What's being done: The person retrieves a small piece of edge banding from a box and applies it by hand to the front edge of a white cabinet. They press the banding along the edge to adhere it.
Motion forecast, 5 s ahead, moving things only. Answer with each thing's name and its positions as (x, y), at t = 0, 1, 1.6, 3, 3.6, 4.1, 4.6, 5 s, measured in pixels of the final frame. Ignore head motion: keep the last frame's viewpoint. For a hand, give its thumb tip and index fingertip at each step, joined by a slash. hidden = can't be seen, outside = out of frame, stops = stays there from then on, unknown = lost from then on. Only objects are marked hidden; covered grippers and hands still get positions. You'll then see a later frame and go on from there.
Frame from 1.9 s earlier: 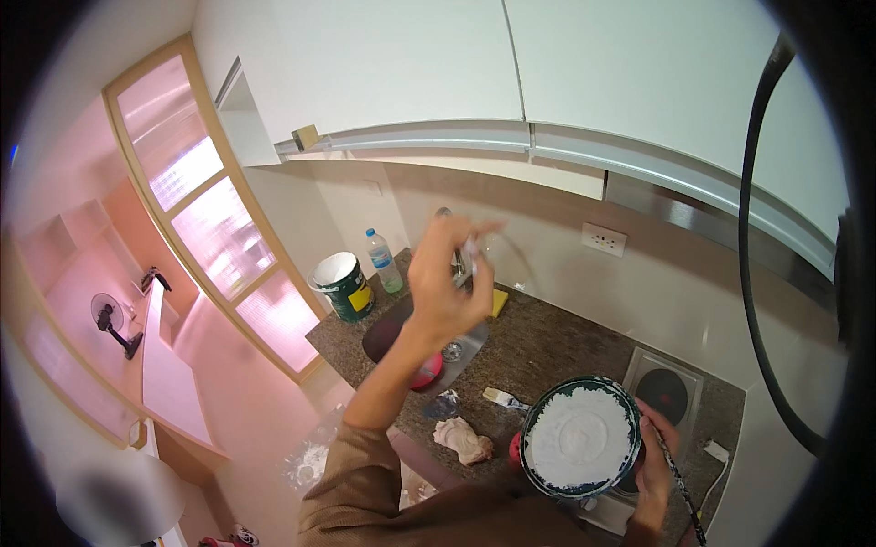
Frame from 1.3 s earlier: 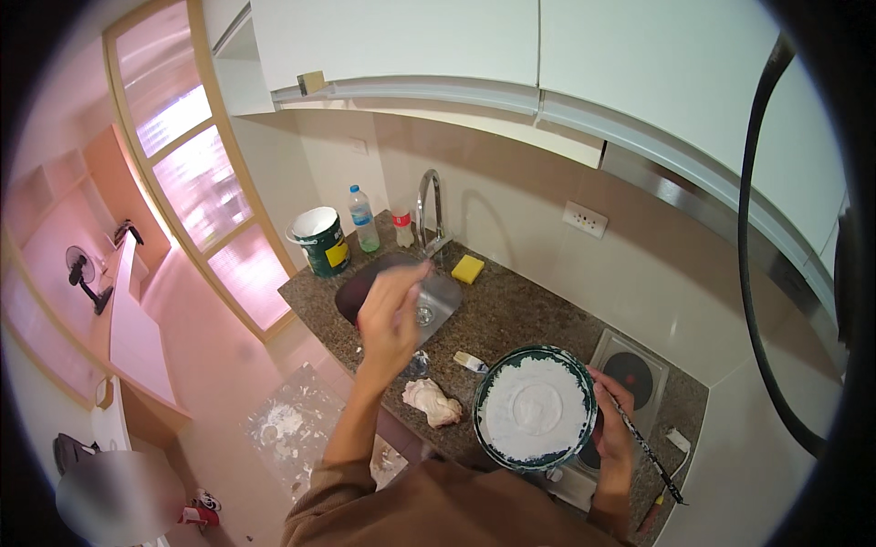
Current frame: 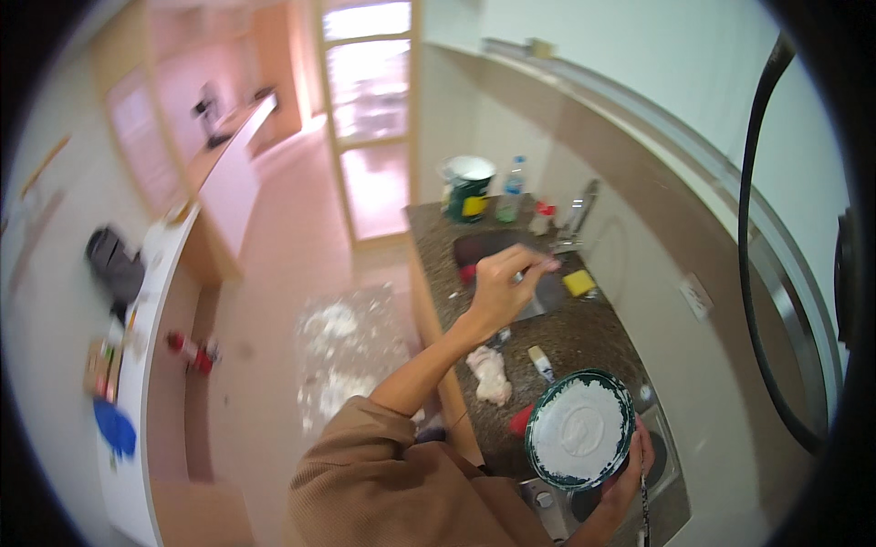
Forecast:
green tub of white paint: (580, 429) (452, 512) (449, 492) (472, 487) outside hidden hidden hidden
thin black paintbrush: (645, 499) (701, 499) (609, 506) outside outside hidden hidden hidden
right hand: (640, 431)/(635, 416) (557, 441)/(528, 417) (536, 436)/(522, 421) (527, 453)/(511, 409) unknown

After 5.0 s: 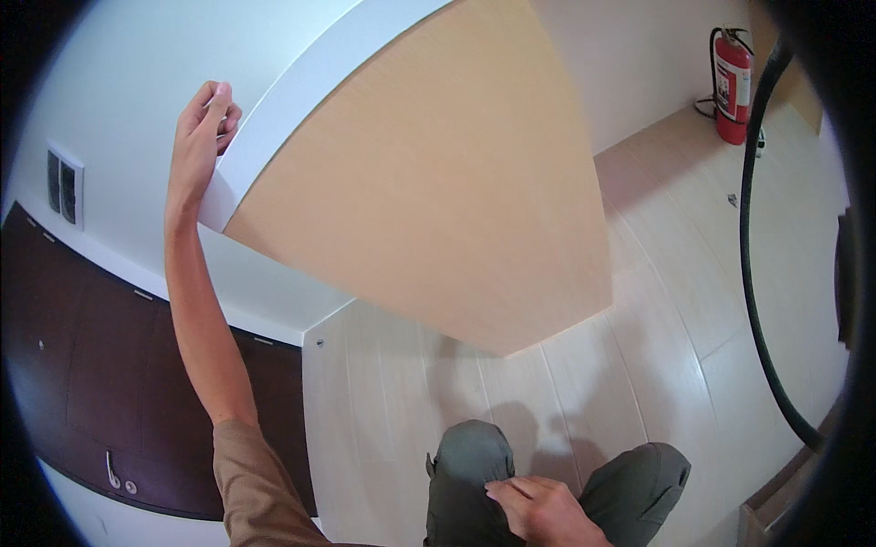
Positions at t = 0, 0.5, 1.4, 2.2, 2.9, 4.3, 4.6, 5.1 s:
left hand: (228, 81)/(230, 108) (221, 82)/(220, 112) (231, 84)/(233, 109) (235, 84)/(236, 109) (235, 84)/(238, 102) (262, 81)/(268, 92) (260, 84)/(264, 97) (259, 87)/(264, 103)
right hand: (506, 506)/(492, 487) (488, 535)/(482, 510) (488, 534)/(484, 513) (492, 531)/(489, 514) (488, 524)/(493, 511) (532, 446)/(537, 440) (527, 451)/(536, 444) (534, 295)/(547, 256)

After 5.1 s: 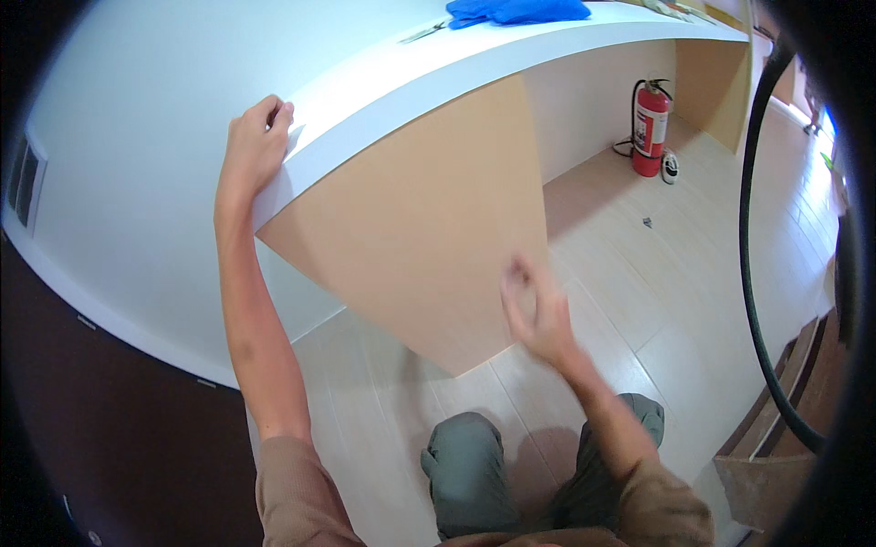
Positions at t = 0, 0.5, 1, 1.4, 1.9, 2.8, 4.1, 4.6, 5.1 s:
left hand: (287, 104)/(281, 121) (291, 107)/(288, 123) (295, 102)/(287, 120) (296, 103)/(290, 120) (282, 113)/(276, 130) (397, 156)/(388, 178) outside outside unknown
right hand: (506, 290)/(515, 259) (495, 128)/(524, 76) (489, 132)/(514, 77) (477, 148)/(497, 83) (463, 148)/(499, 82) unknown

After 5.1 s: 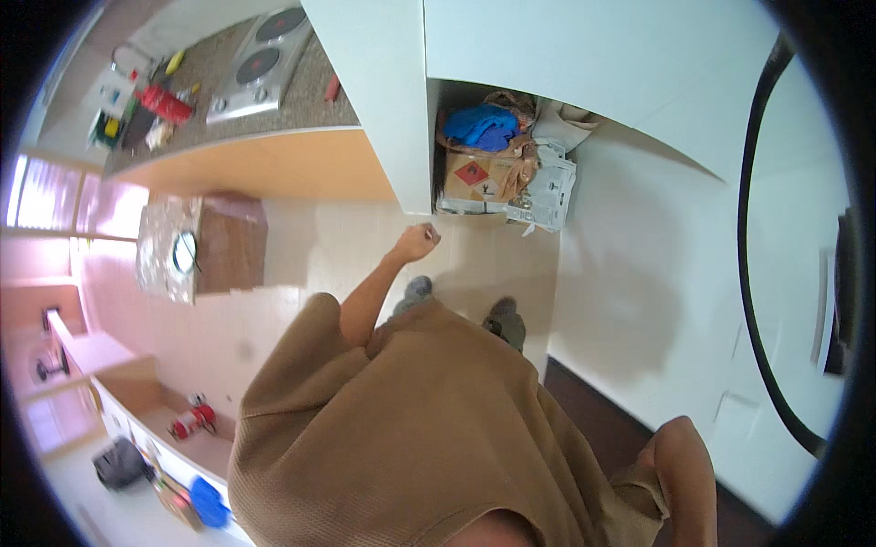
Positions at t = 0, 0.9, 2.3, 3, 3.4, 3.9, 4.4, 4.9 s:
left hand: (439, 238)/(432, 238) (441, 344)/(441, 349) (122, 174)/(124, 170) (178, 66)/(166, 62) (143, 104)/(136, 98) (180, 244)/(181, 243) (269, 278)/(274, 291) (357, 404)/(356, 411)
right hand: outside (509, 193)/(500, 175) (368, 198)/(374, 198) (300, 165)/(306, 168) (288, 157)/(294, 160) (384, 202)/(389, 203) (440, 288)/(447, 289) (507, 326)/(511, 325)

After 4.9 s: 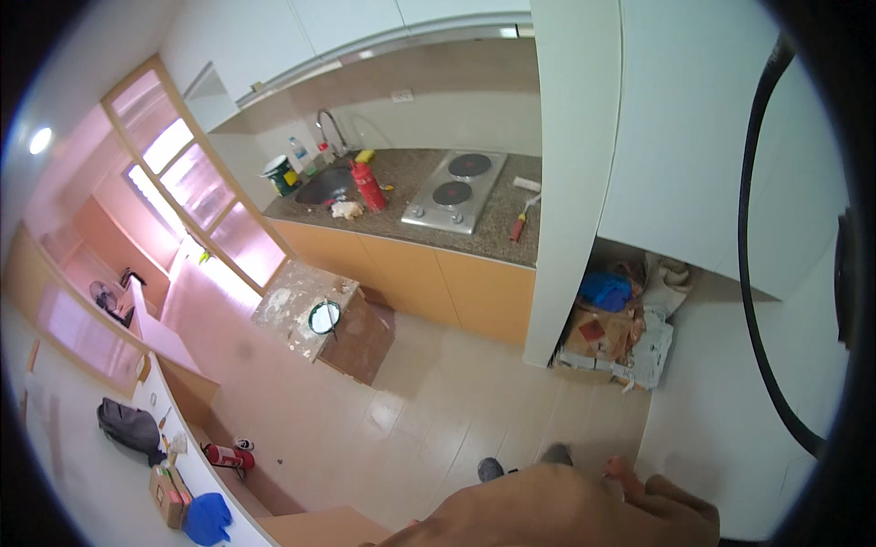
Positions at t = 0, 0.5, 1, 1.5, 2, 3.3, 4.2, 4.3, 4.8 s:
cardboard box of cloths: (600, 323) (600, 323) (600, 323) (600, 323) (600, 323) (598, 327) (579, 336) (577, 333) (564, 319)
stack of newspapers: (649, 353) (649, 353) (649, 353) (649, 353) (649, 353) (649, 353) (643, 357) (641, 357) (626, 357)
left hand: (430, 515)/(425, 521) (516, 433)/(508, 437) (486, 510)/(483, 512) (488, 479)/(488, 477) (500, 481)/(496, 484) (591, 318)/(591, 300) (568, 347)/(567, 338) (567, 346)/(565, 336) (567, 328)/(559, 313)
right hand: (599, 467)/(601, 468) (598, 454)/(601, 457) (604, 441)/(607, 443) (607, 454)/(609, 456) (627, 483)/(629, 485) (614, 304)/(619, 295) (659, 352)/(670, 350) (655, 354)/(665, 351) (613, 343)/(622, 333)

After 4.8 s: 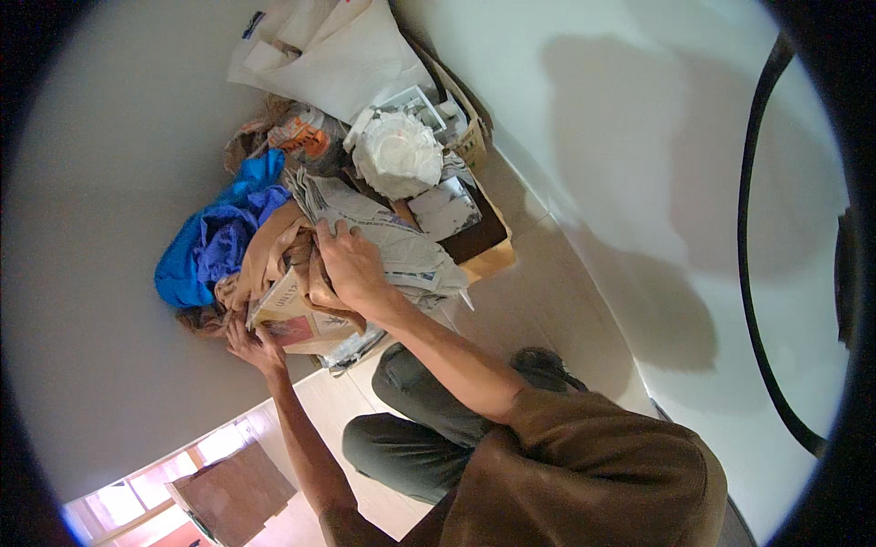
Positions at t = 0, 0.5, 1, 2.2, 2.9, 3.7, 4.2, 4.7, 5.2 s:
stack of newspapers: (383, 246) (394, 247) (402, 258) (369, 180) stops
grey metal scraper blade: hidden hidden hidden (456, 190) (390, 263) (426, 252) (433, 233) (423, 250) (407, 257)
white-stained metal scraper blade: (445, 208) (445, 208) (443, 211) (463, 184) (462, 228) (481, 202) (463, 170) (464, 177) (452, 168)
left hand: (261, 321)/(238, 311) (267, 324)/(237, 315) (409, 303)/(393, 277) (518, 238)/(419, 148) (364, 285)/(373, 245) (403, 269)/(364, 217) (414, 211)/(413, 192) (416, 262)/(403, 255) (400, 255)/(372, 239)
right hand: (328, 258)/(325, 222) (345, 281)/(343, 238) (470, 224)/(473, 199) (480, 168)/(484, 152) (485, 191)/(484, 168) (492, 206)/(484, 196) (479, 187)/(466, 178) (469, 221)/(458, 208) (428, 243)/(405, 214)

